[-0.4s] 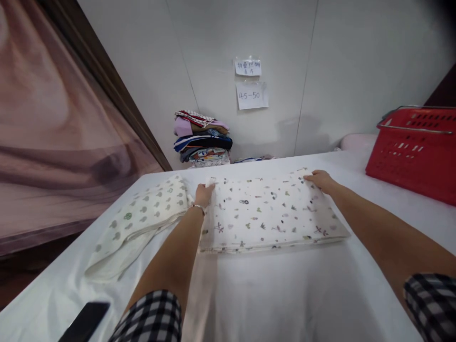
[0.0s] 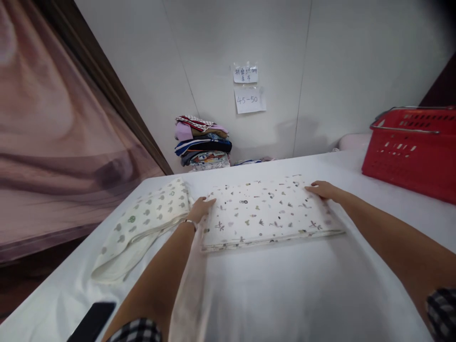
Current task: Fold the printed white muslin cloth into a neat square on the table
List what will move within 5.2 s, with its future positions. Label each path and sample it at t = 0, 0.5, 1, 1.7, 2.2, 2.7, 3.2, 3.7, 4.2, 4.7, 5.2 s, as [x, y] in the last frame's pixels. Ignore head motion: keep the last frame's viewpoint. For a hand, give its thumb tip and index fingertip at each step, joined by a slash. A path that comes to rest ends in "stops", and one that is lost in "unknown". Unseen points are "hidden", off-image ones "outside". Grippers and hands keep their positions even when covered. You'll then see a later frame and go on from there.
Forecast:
white printed muslin cloth: [265, 211] [261, 207] [265, 220] [264, 220] [264, 221] [265, 220] [268, 222] [277, 225] [276, 228] stops
right hand: [304, 187]/[310, 186] [327, 213]/[328, 206] [337, 231]/[334, 222] [348, 239]/[338, 223] [349, 242]/[337, 225] [347, 237]/[338, 222] [348, 244]/[338, 224] [348, 243]/[338, 228] stops

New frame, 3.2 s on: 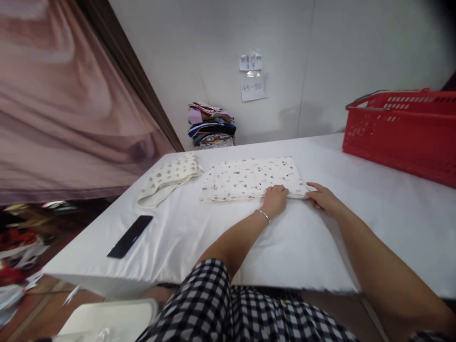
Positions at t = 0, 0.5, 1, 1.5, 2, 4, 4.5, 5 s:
left hand: [283, 197]/[288, 195] [248, 201]/[249, 196] [202, 200]/[201, 197] [201, 201]/[199, 204] [200, 204]/[196, 208] [204, 199]/[201, 201] [201, 201]/[200, 202] [201, 205]/[197, 201]

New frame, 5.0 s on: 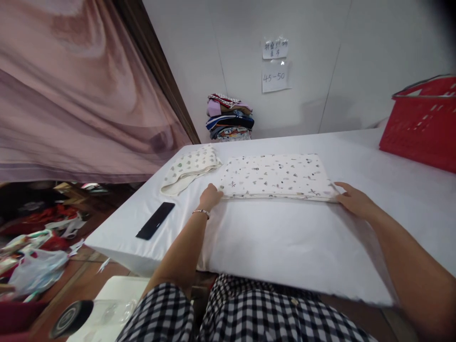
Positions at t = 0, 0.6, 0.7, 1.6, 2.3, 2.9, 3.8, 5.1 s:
left hand: [220, 196]/[216, 192] [234, 186]/[237, 180] [246, 191]/[249, 187] [257, 194]/[259, 195] [256, 191]/[257, 195] [257, 192]/[257, 196] [256, 195]/[258, 195] [254, 193]/[254, 197]
right hand: [337, 195]/[334, 184] [332, 192]/[327, 181] [318, 191]/[310, 185] [290, 193]/[284, 195] [289, 194]/[284, 195] [290, 193]/[285, 196] [293, 195]/[288, 195] [293, 194]/[289, 196]

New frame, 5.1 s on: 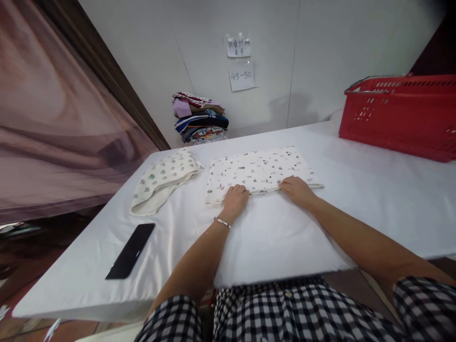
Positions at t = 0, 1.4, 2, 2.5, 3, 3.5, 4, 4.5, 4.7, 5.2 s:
left hand: [246, 194]/[246, 198] [246, 196]/[247, 199] [245, 194]/[247, 197] [250, 193]/[256, 189] [270, 188]/[272, 187] [270, 188]/[271, 190] stops
right hand: [283, 187]/[279, 190] [284, 190]/[279, 193] [285, 189]/[278, 189] [285, 188]/[278, 186] [285, 187]/[280, 185] [284, 189]/[280, 186] [324, 180]/[319, 179] [315, 181]/[323, 184] [316, 179]/[324, 183] [314, 183]/[323, 186]

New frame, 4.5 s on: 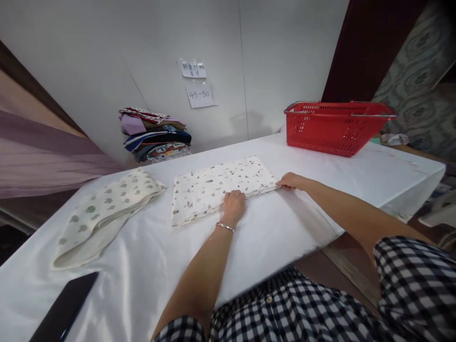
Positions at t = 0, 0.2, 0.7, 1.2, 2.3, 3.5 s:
white printed muslin cloth: [221, 186] [221, 186] [220, 187] [229, 188] [233, 187] [234, 188]
left hand: [241, 198]/[243, 200] [241, 198]/[243, 200] [241, 198]/[243, 200] [246, 202]/[247, 202] [243, 202]/[245, 198] [181, 226]/[190, 223]
right hand: [276, 184]/[282, 185] [277, 182]/[283, 184] [276, 186]/[283, 187] [281, 184]/[285, 186] [248, 201]/[246, 201] [248, 201]/[246, 202]

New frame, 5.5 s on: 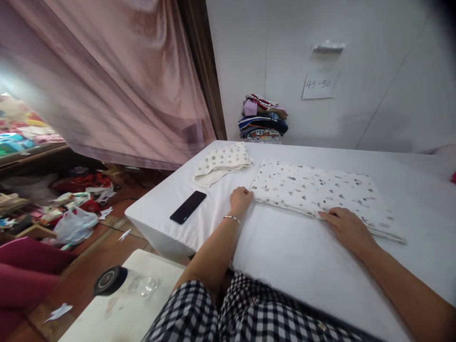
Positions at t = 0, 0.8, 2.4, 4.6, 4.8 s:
white printed muslin cloth: [316, 193] [319, 194] [310, 191] [304, 194] [296, 187]
left hand: [251, 193]/[250, 196] [271, 185]/[270, 178] [261, 181]/[254, 176] [264, 153]/[261, 155] [262, 150]/[258, 151]
right hand: [329, 220]/[319, 215] [328, 220]/[317, 215] [323, 222]/[310, 214] [362, 166]/[360, 169] [359, 159]/[357, 161]

